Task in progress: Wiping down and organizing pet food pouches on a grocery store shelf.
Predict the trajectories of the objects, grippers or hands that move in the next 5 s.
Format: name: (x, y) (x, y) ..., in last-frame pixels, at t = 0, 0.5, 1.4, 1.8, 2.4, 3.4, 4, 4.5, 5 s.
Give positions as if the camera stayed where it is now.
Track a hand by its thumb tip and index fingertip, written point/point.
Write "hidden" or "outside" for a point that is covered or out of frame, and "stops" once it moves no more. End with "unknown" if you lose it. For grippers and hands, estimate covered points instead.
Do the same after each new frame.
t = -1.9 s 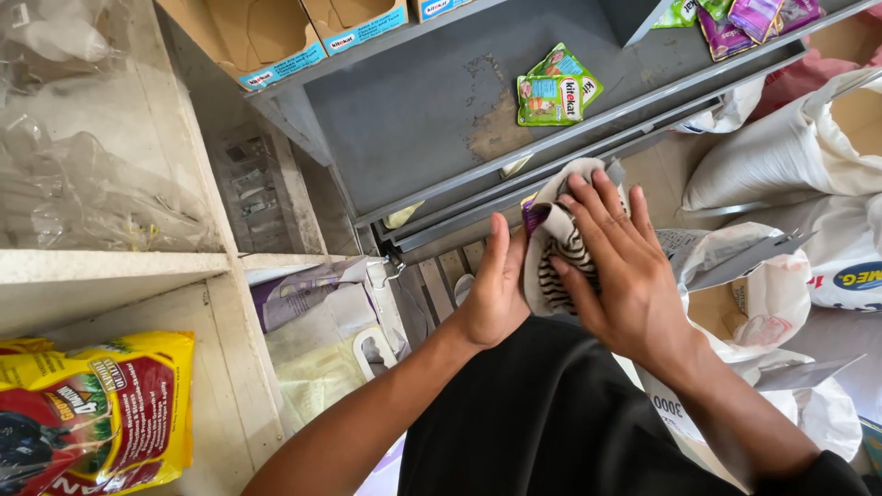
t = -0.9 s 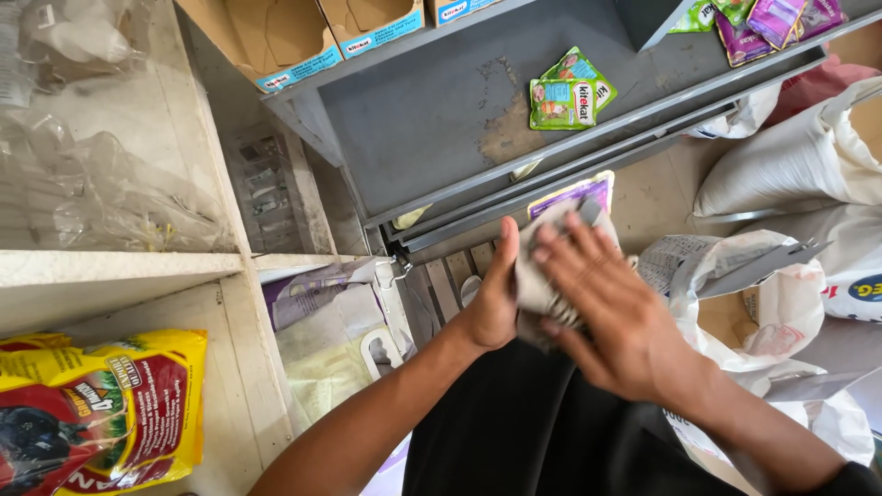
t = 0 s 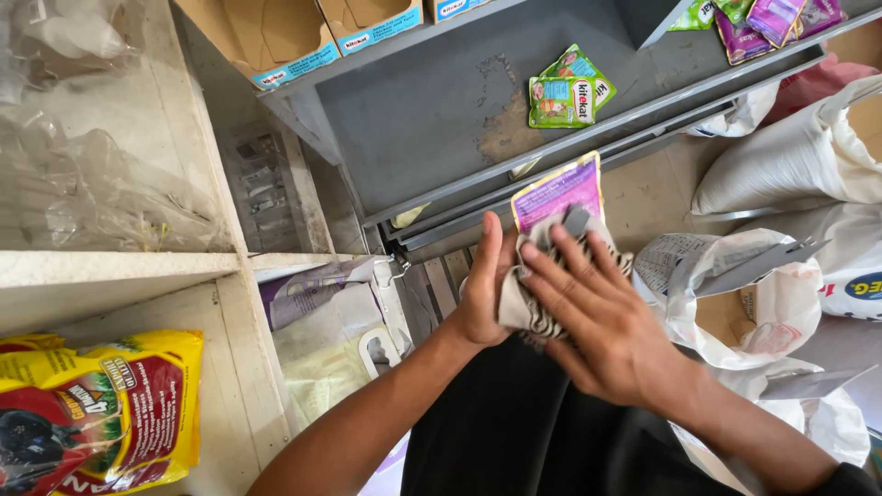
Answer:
gray striped cloth: (554, 278) (571, 249) (562, 256) (554, 280) (552, 292) (561, 288) (611, 238) (550, 259) (559, 248)
purple Whiskas pouch: (560, 207) (537, 202) (543, 198) (538, 199) (536, 202) (533, 201) (537, 216) (551, 203) (545, 206)
left hand: (484, 222)/(570, 215) (494, 210)/(558, 185) (509, 214)/(560, 203) (494, 208)/(551, 195) (489, 212)/(546, 191) (483, 205)/(545, 186) (491, 206)/(554, 185) (476, 215)/(570, 218) (495, 226)/(573, 214)
right hand: (541, 342)/(527, 270) (568, 281)/(574, 216) (537, 301)/(541, 234) (549, 334)/(530, 272) (549, 348)/(524, 284) (561, 345)/(542, 276) (618, 277)/(615, 216) (538, 316)/(536, 248) (548, 290)/(548, 223)

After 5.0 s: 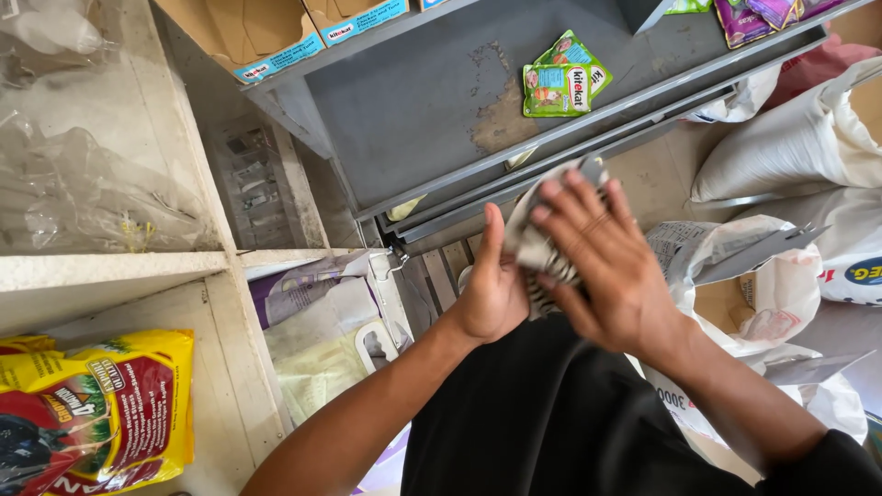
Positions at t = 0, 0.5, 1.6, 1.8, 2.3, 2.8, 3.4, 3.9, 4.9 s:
gray striped cloth: (551, 234) (545, 248) (866, 126) outside outside outside outside outside outside
purple Whiskas pouch: (537, 191) (530, 193) (797, 79) (881, 21) outside outside outside outside outside
left hand: (486, 213)/(566, 198) (460, 210)/(557, 193) (691, 61)/(705, 77) outside outside outside outside outside outside
right hand: (541, 278)/(539, 209) (532, 273)/(541, 202) (834, 118)/(844, 121) outside outside outside outside outside outside

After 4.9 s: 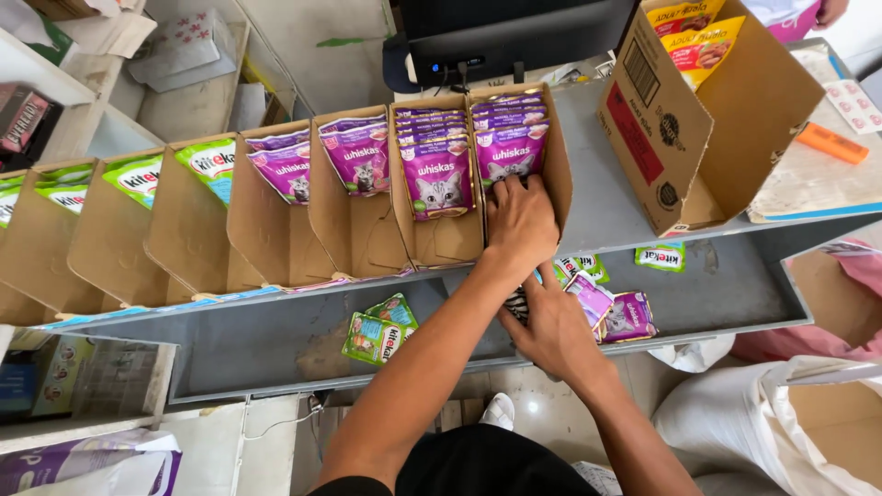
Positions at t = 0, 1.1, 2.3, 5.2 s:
gray striped cloth: (518, 302) (545, 321) outside (124, 447)
green Kitekat Junior pouch: (394, 313) (394, 313) (367, 306) (86, 401)
left hand: (543, 218)/(534, 192) (513, 363)/(512, 365) (362, 322)/(368, 308) (95, 410)/(139, 400)
right hand: (497, 313)/(512, 282) (531, 318)/(565, 297) outside unknown

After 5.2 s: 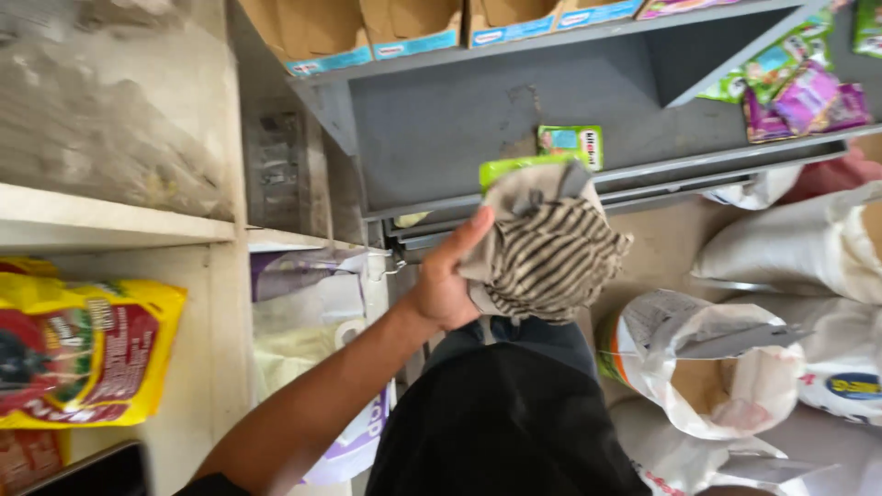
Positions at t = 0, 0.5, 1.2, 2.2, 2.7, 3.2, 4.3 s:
gray striped cloth: (549, 248) (536, 253) (496, 248) (514, 234) (516, 261) (512, 259) (514, 235)
green Kitekat Junior pouch: (524, 179) (524, 200) (513, 186) (487, 197) (513, 204) (509, 199) (482, 195)
left hand: (481, 205)/(544, 191) (449, 219)/(529, 219) (429, 208)/(517, 201) (435, 209)/(524, 201) (429, 215)/(519, 213) (440, 219)/(523, 214) (442, 215)/(522, 208)

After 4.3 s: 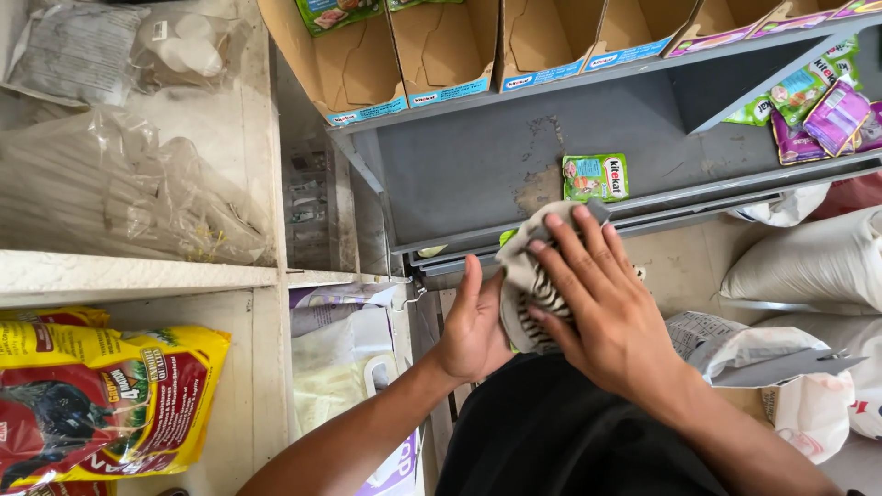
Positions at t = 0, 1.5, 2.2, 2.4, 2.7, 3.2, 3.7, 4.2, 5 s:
gray striped cloth: (544, 280) (532, 291) (542, 285) (541, 309) (529, 297) (535, 287) (543, 283) (532, 316) (533, 304)
green Kitekat Junior pouch: (510, 240) (519, 235) (521, 242) (524, 244) (529, 230) (562, 225) (518, 245) (529, 242) (518, 235)
left hand: (471, 260)/(550, 251) (461, 255)/(541, 242) (465, 259)/(544, 244) (461, 261)/(536, 244) (465, 257)/(543, 247) (479, 260)/(538, 251) (451, 251)/(535, 245) (456, 250)/(543, 240) (486, 255)/(535, 241)
right hand: (528, 320)/(532, 251) (526, 330)/(523, 263) (533, 318)/(543, 250) (530, 336)/(532, 266) (528, 334)/(520, 266) (513, 335)/(508, 265) (530, 331)/(532, 262) (526, 362)/(513, 291) (528, 343)/(527, 274)

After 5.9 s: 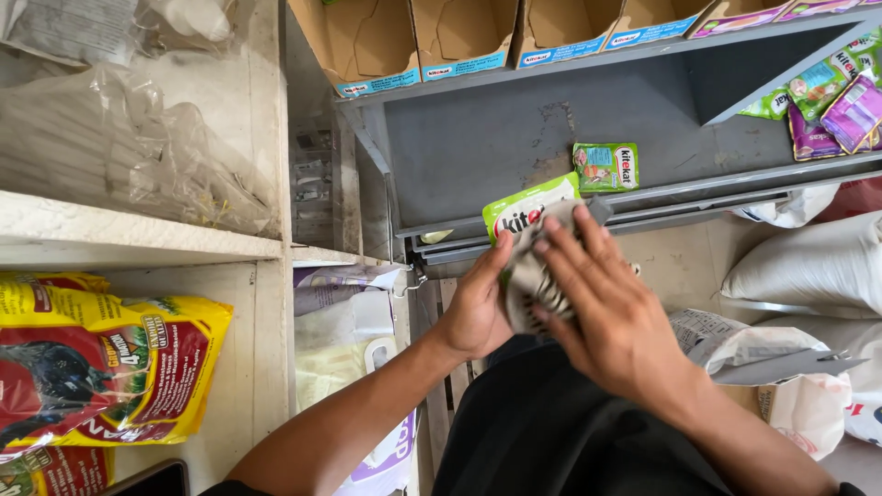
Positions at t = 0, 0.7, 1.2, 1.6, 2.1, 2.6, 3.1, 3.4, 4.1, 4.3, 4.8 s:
gray striped cloth: (551, 273) (543, 289) (554, 272) (541, 301) (542, 284) (549, 290) (543, 288) (539, 279) (533, 302) (541, 271) (536, 275)
green Kitekat Junior pouch: (531, 218) (553, 220) (524, 218) (533, 225) (540, 225) (558, 224) (534, 222) (524, 215) (509, 218) (515, 209) (533, 211)
left hand: (504, 237)/(561, 230) (487, 232)/(566, 230) (459, 225)/(549, 220) (462, 227)/(553, 219) (475, 232)/(563, 234) (487, 230)/(581, 237) (458, 225)/(558, 222) (458, 225)/(548, 218) (482, 220)/(548, 197) (488, 223)/(552, 208) (491, 230)/(557, 221)
right hand: (538, 317)/(537, 246) (533, 332)/(522, 263) (535, 326)/(530, 261) (533, 346)/(531, 276) (539, 333)/(529, 265) (547, 334)/(535, 268) (535, 336)/(539, 265) (529, 331)/(524, 262) (519, 348)/(513, 281) (526, 324)/(525, 259) (522, 318)/(519, 249)

